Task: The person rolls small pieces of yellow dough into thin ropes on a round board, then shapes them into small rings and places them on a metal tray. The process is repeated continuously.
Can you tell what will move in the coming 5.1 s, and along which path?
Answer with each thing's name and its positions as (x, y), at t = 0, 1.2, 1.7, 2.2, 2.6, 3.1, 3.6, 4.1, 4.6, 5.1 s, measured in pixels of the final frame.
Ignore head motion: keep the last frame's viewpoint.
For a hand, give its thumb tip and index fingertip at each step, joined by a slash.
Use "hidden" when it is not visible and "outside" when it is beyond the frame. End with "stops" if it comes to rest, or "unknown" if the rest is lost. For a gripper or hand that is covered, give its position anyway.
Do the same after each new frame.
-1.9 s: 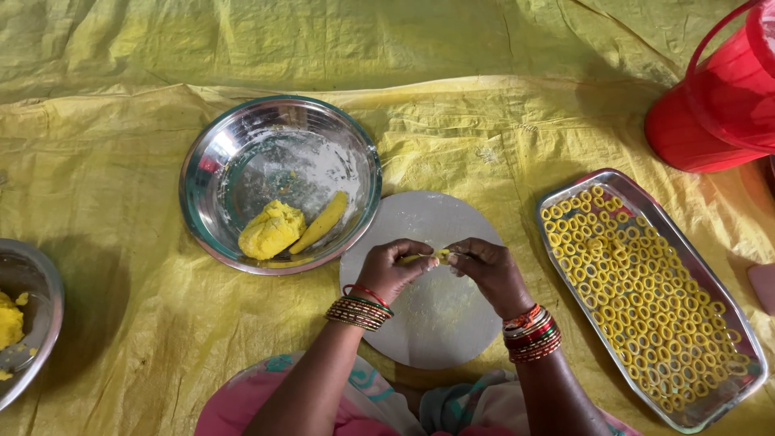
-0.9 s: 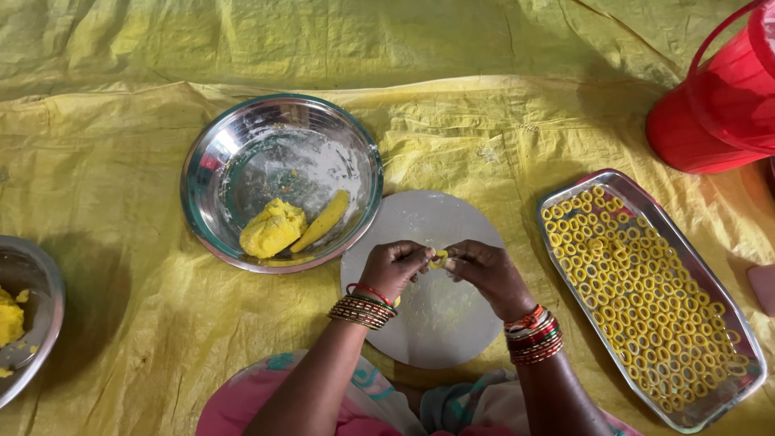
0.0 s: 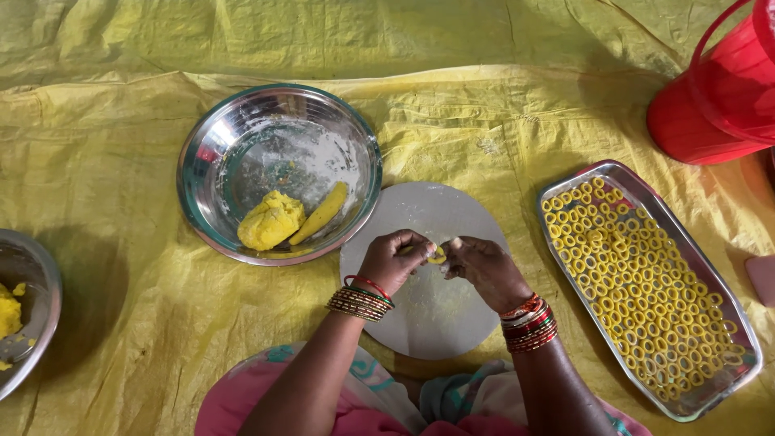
small yellow dough ring: (437, 254) (436, 256) (437, 254) (437, 253) (435, 253) (439, 257) (443, 259) (446, 259) (440, 253) (479, 245)
left hand: (431, 247)/(430, 251) (435, 250)/(431, 256) (434, 248)/(431, 253) (434, 247)/(429, 252) (432, 248)/(430, 251) (430, 240)/(426, 250) (435, 252)/(434, 252) (432, 247)/(434, 249) (434, 250)/(431, 251) (415, 245)/(420, 239)
right hand: (456, 247)/(444, 251) (445, 260)/(443, 256) (444, 259)/(442, 253) (439, 258)/(443, 250) (454, 251)/(440, 246) (445, 258)/(442, 257) (452, 249)/(444, 255) (459, 242)/(445, 251) (454, 242)/(441, 250) (483, 246)/(481, 243)

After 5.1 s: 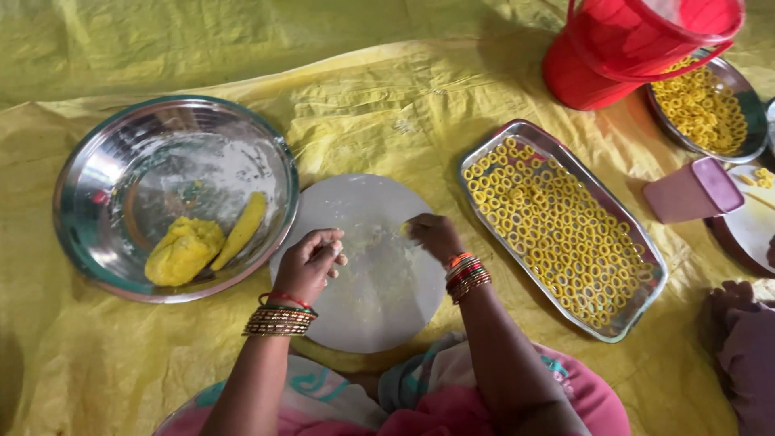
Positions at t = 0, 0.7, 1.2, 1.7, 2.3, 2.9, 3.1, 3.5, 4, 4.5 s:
thin yellow dough rope: (334, 257) (338, 260) (351, 252) (342, 242) (337, 267) (333, 287) (331, 287) (329, 279) (331, 272) (327, 263)
left hand: (336, 247)/(342, 239) (331, 231)/(332, 222) (337, 232)/(316, 228) (336, 253)/(322, 242) (338, 256)/(317, 242) (336, 277)/(331, 270) (335, 276)/(328, 271) (335, 280)/(328, 276) (336, 275)/(328, 270) (336, 275)/(330, 269)
right hand: (410, 229)/(408, 226) (356, 269)/(347, 240) (375, 258)/(374, 243) (383, 194)/(388, 180) (335, 278)/(336, 242) (361, 245)/(366, 217) (352, 242)/(359, 211) (339, 243)/(348, 210) (342, 239)/(353, 205) (345, 231)/(357, 201)

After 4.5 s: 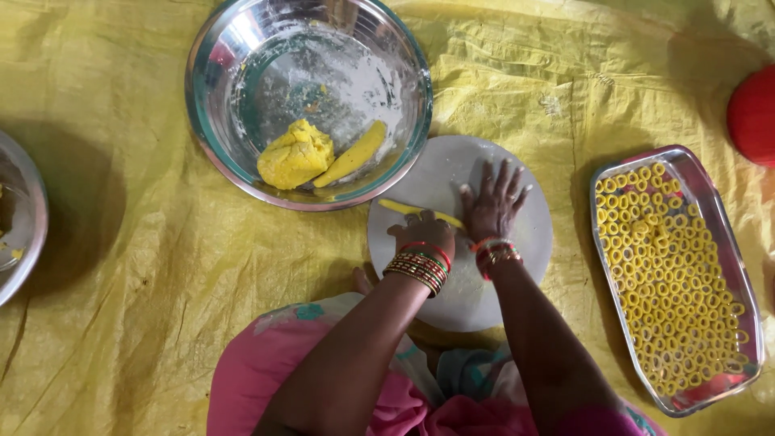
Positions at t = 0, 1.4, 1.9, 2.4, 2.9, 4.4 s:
left hand: (444, 236)/(434, 224) (439, 233)/(433, 222) (439, 231)/(430, 221) (435, 230)/(429, 220) (443, 224)/(441, 214) (475, 246)/(460, 242)
right hand: (464, 189)/(490, 161) (469, 190)/(494, 156) (459, 195)/(481, 159) (504, 167)/(515, 156) (471, 244)/(472, 234) (490, 231)/(475, 226)

